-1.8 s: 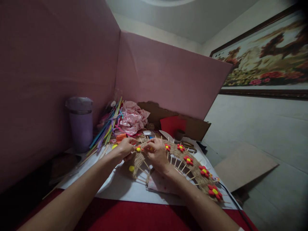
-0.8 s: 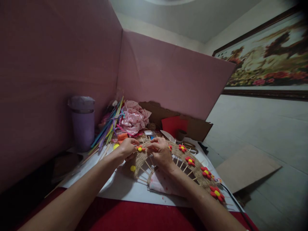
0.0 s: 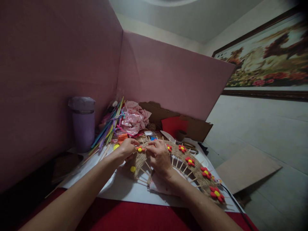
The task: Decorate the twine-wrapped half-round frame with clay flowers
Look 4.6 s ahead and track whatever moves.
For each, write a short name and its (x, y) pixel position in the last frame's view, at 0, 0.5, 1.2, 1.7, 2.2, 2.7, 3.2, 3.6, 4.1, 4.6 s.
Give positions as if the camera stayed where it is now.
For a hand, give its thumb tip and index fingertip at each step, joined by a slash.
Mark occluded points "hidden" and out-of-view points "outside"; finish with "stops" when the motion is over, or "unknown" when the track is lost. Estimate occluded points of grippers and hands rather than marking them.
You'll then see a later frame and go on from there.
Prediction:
left hand: (137, 149)/(139, 144) (139, 149)/(140, 145) (142, 149)/(143, 146) (143, 151)/(145, 145) (144, 150)/(144, 143) (144, 150)/(144, 149) (144, 149)/(144, 149) (143, 149)/(143, 149) (142, 151)/(145, 144) (141, 151)/(144, 142)
right hand: (148, 150)/(144, 150) (143, 151)/(142, 149) (144, 149)/(144, 150) (147, 149)/(145, 148) (145, 150)/(145, 149) (146, 150)/(146, 150) (146, 149)/(145, 150) (148, 147)/(147, 149) (154, 148)/(147, 147) (151, 148)/(148, 150)

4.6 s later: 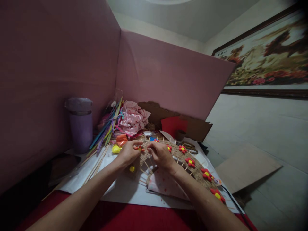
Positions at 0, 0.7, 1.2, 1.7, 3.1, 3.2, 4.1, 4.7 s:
left hand: (140, 152)/(143, 143) (139, 132)/(142, 140) (138, 129)/(139, 142) (138, 147)/(138, 145) stops
right hand: (150, 148)/(147, 151) (144, 148)/(141, 149) (141, 140)/(140, 142) (144, 151)/(144, 152) (146, 152)/(147, 155) (145, 153)/(146, 155) (147, 152)/(146, 154) (143, 155)/(140, 149)

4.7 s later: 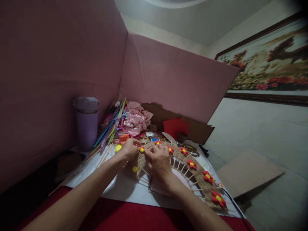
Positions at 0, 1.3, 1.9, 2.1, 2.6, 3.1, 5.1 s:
left hand: (140, 149)/(142, 145) (143, 149)/(142, 147) (146, 149)/(143, 147) (146, 149)/(143, 147) (145, 148)/(143, 147) (141, 148)/(142, 147) (140, 136)/(138, 140)
right hand: (146, 155)/(143, 149) (147, 154)/(144, 149) (146, 152)/(143, 149) (146, 151)/(144, 149) (145, 150)/(144, 150) (147, 156)/(140, 151) (157, 151)/(151, 144)

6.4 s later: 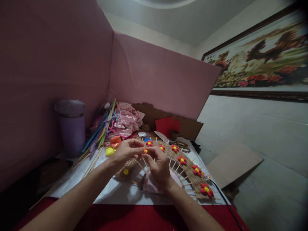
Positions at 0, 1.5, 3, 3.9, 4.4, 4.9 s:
left hand: (146, 150)/(145, 148) (149, 151)/(142, 159) (144, 147)/(145, 147) (143, 142)/(140, 150) (139, 139)/(137, 146) (142, 144)/(141, 148)
right hand: (145, 154)/(144, 152) (146, 154)/(146, 153) (149, 152)/(148, 152) (152, 153)/(148, 152) (150, 155)/(146, 155) (150, 155)/(145, 155)

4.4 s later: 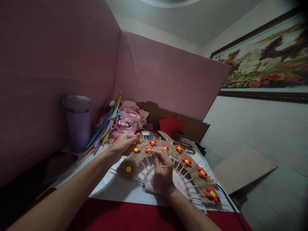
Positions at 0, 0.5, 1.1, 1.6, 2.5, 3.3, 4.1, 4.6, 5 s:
left hand: (142, 136)/(140, 144) (145, 142)/(144, 146) (147, 146)/(145, 147) (148, 146)/(144, 151) (150, 150)/(145, 156) (148, 149)/(144, 157) (149, 151)/(143, 158) (147, 144)/(142, 151) (131, 145)/(133, 143)
right hand: (153, 154)/(149, 154) (153, 154)/(148, 154) (153, 154)/(149, 153) (152, 153)/(149, 150) (150, 155)/(148, 153) (150, 155)/(147, 154) (150, 155)/(148, 154) (150, 155)/(148, 155) (147, 156)/(146, 157)

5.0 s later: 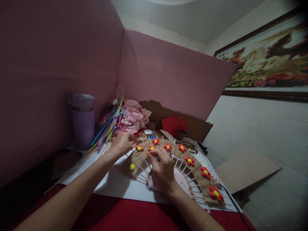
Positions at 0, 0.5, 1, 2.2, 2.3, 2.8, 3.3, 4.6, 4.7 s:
left hand: (134, 144)/(136, 141) (136, 148)/(137, 141) (135, 149)/(138, 141) (135, 149)/(139, 143) (135, 149)/(139, 143) stops
right hand: (150, 154)/(149, 156) (143, 153)/(144, 155) (142, 153)/(143, 154) (145, 158)/(143, 157) (146, 161)/(141, 154) (146, 162)/(140, 152) (146, 158)/(142, 157) (144, 159)/(141, 152) (144, 158)/(140, 152)

